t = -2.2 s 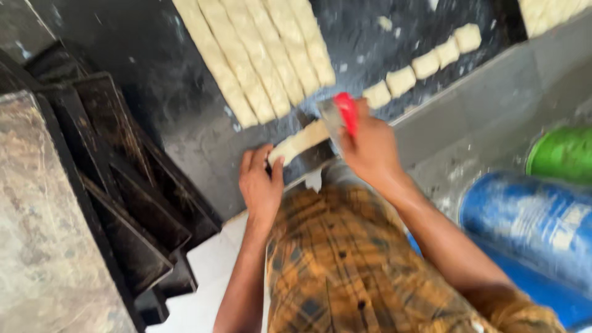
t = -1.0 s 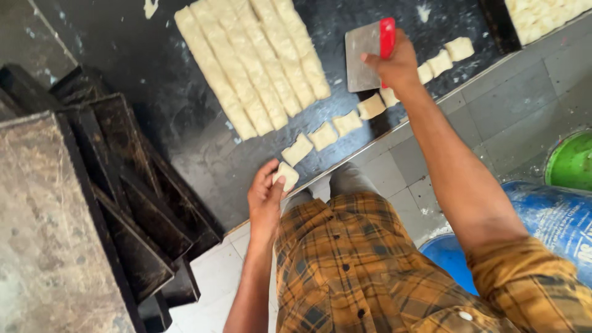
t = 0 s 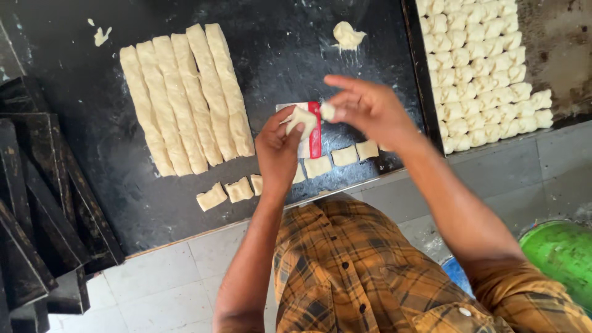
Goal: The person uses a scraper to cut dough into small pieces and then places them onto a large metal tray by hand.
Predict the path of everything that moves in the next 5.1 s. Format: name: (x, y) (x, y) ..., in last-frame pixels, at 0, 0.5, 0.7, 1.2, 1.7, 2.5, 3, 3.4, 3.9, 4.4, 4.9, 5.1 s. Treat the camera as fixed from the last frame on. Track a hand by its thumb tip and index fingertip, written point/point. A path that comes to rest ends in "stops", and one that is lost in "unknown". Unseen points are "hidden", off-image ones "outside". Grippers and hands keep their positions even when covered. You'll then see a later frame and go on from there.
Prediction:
small dough piece: (301, 120) (304, 147) (293, 153) (285, 175) (320, 167) (416, 172) (455, 157) (525, 106) (518, 100) stops
small dough piece: (372, 126) (372, 126) (372, 126) (372, 126) (372, 126) (372, 126) (372, 126) (372, 126) (372, 126) (365, 167) (304, 186) (292, 192)
left hand: (303, 126)/(297, 109) (302, 155)/(295, 123) (290, 154)/(295, 138) (288, 178)/(297, 168) (320, 180)/(309, 141) (407, 191)/(412, 167) (442, 175)/(435, 148) (404, 154)/(406, 146) (342, 173)/(346, 162) (315, 169)/(322, 163) (313, 179)/(297, 146) (302, 177)/(303, 157)
right hand: (334, 108)/(328, 91) (310, 147)/(304, 137) (293, 170)/(290, 157) (303, 170)/(289, 143) (325, 164)/(321, 157) (415, 183)/(388, 144) (453, 164)/(443, 145) (522, 116)/(521, 108) (506, 126)/(519, 101) (363, 166)/(367, 154) (317, 172)/(311, 162) (306, 192)/(300, 179)

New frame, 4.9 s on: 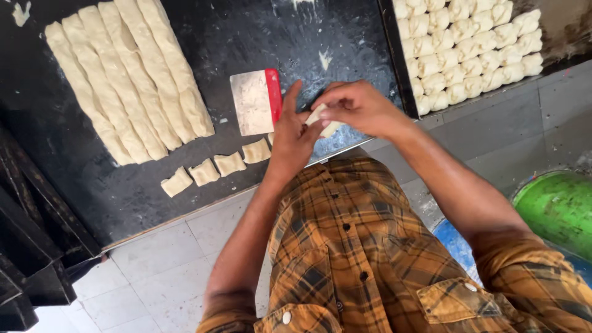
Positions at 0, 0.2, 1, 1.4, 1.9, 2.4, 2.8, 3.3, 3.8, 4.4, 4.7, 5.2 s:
small dough piece: (317, 117) (305, 120) (309, 116) (320, 98) (392, 78) outside outside stops
small dough piece: (330, 128) (330, 128) (330, 128) (330, 128) (330, 128) (330, 128) (330, 128) (366, 105) (342, 95) (322, 67) (338, 55) (332, 70)
left hand: (323, 122)/(302, 88) (311, 120)/(310, 99) (306, 127)/(298, 102) (305, 101)/(316, 89) (374, 97)/(368, 63) (427, 78)/(408, 60) (365, 76)/(359, 67) (338, 106)/(336, 96) (345, 98)/(342, 88) (318, 70)/(317, 59) (327, 67)/(328, 49) (332, 75)/(331, 52)
right hand: (327, 114)/(320, 103) (317, 134)/(310, 119) (314, 111)/(309, 106) (318, 127)/(317, 111) (384, 90)/(368, 64) (546, 8)/outside (524, 16)/outside (367, 112)/(371, 100) outside (370, 24)/(359, 17) (349, 60)/(342, 51) (336, 80)/(333, 67)

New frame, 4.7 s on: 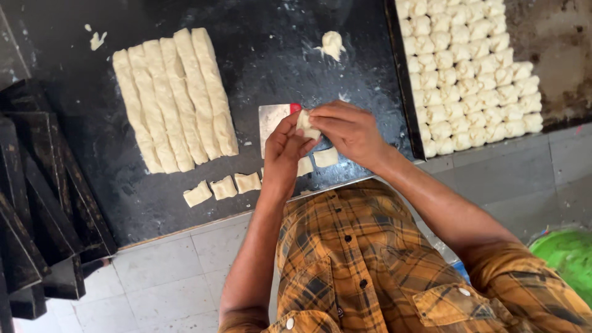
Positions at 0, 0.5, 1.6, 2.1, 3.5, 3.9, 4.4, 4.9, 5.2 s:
small dough piece: (307, 125) (300, 139) (309, 138) (422, 137) (521, 71) stops
small dough piece: (326, 157) (326, 157) (326, 157) hidden (333, 169) (318, 155) (307, 130) (318, 145) (319, 141)
left hand: (302, 130)/(305, 114) (305, 138)/(306, 118) (303, 140)/(313, 127) (403, 127)/(414, 120) (325, 167)/(325, 156) (311, 154)/(314, 145) (305, 129)/(304, 116) (314, 146)/(310, 123) (314, 140)/(318, 126)
right hand: (319, 128)/(311, 121) (306, 144)/(303, 134) (312, 158)/(306, 145) (421, 144)/(414, 122) (345, 169)/(346, 158) (347, 67)/(346, 64) (345, 105)/(336, 102) (324, 146)/(319, 127) (322, 154)/(319, 140)

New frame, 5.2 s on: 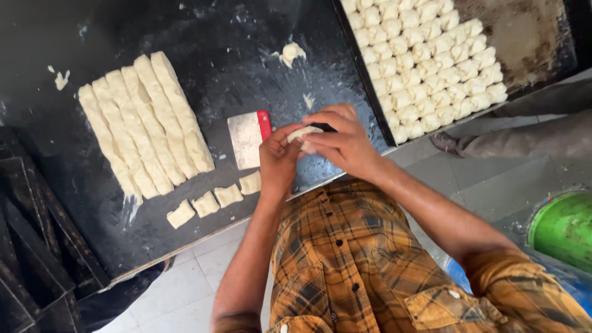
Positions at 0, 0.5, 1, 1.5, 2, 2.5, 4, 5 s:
small dough piece: (304, 135) (327, 138) (372, 132) (421, 93) (504, 13) outside stops
small dough piece: (301, 171) (301, 171) (301, 171) (301, 171) (301, 171) (322, 156) (302, 92) (313, 99)
left hand: (301, 136)/(302, 122) (331, 145)/(333, 133) (364, 132)/(374, 118) (430, 100)/(424, 78) (441, 79)/(435, 73) (286, 128)/(286, 118) (305, 86)/(302, 74) (311, 99)/(319, 84)
right hand: (310, 148)/(304, 135) (340, 134)/(327, 127) (379, 151)/(379, 131) (454, 92)/(433, 71) (514, 9)/outside (347, 143)/(344, 130) (338, 71)/(328, 54) (320, 101)/(318, 80)

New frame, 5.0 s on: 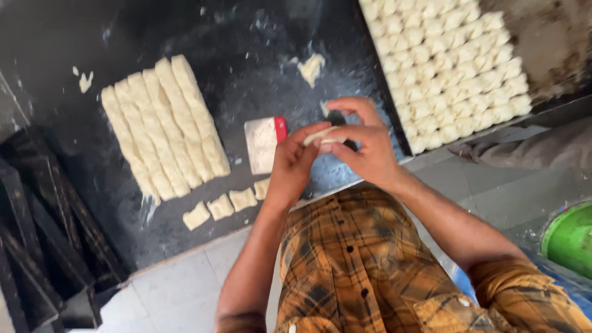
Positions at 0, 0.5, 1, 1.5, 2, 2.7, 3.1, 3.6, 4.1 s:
small dough piece: (320, 137) (330, 144) (355, 130) (462, 81) (512, 5) stops
small dough piece: (263, 189) (263, 189) (263, 189) (263, 189) (263, 189) (302, 174) (307, 174) (303, 164) (305, 137)
left hand: (318, 142)/(326, 126) (334, 154)/(331, 134) (353, 134)/(365, 120) (454, 99)/(433, 78) (401, 121)/(401, 114) (240, 190)/(244, 180) (298, 177)/(303, 168) (302, 162)/(304, 151) (301, 145)/(299, 130)
right hand: (326, 148)/(325, 129) (337, 142)/(332, 134) (367, 138)/(370, 110) (494, 71)/(487, 57) outside (306, 185)/(308, 176) (317, 180)/(315, 168) (338, 70)/(338, 68) (327, 137)/(319, 125)

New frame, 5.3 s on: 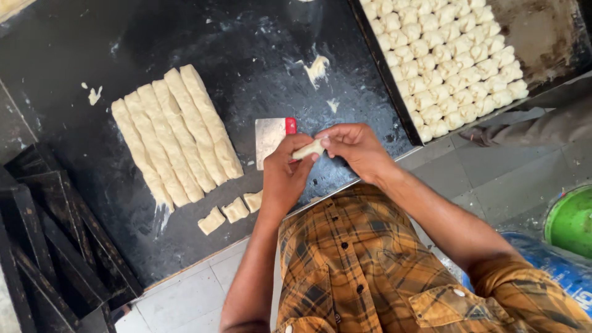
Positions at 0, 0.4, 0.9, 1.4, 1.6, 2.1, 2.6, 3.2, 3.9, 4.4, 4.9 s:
small dough piece: (309, 149) (363, 131) (479, 79) outside outside outside outside outside outside hidden hidden
small dough piece: (253, 201) (253, 201) (253, 201) (253, 201) (253, 201) (265, 187) (286, 184) (304, 153) (329, 144) (319, 141) (303, 150)
sticky dough lump: (316, 69) (316, 69) (316, 69) (316, 69) (316, 69) (316, 69) (316, 69) (331, 90) hidden hidden hidden
left hand: (313, 159)/(307, 141) (344, 137)/(353, 122) (454, 97)/(438, 70) (413, 108)/(398, 92) (347, 141)/(342, 129) (203, 206)/(203, 195) (281, 181)/(285, 173) (306, 160)/(299, 147) (333, 151)/(321, 131) (310, 148)/(318, 135) (308, 156)/(301, 139)
right hand: (322, 143)/(314, 137) (359, 153)/(356, 135) (472, 97)/(457, 76) outside outside (270, 189)/(264, 177) (327, 112)/(321, 111) (336, 96)/(328, 94) (339, 144)/(331, 131) (319, 152)/(315, 143) (314, 148)/(308, 143)

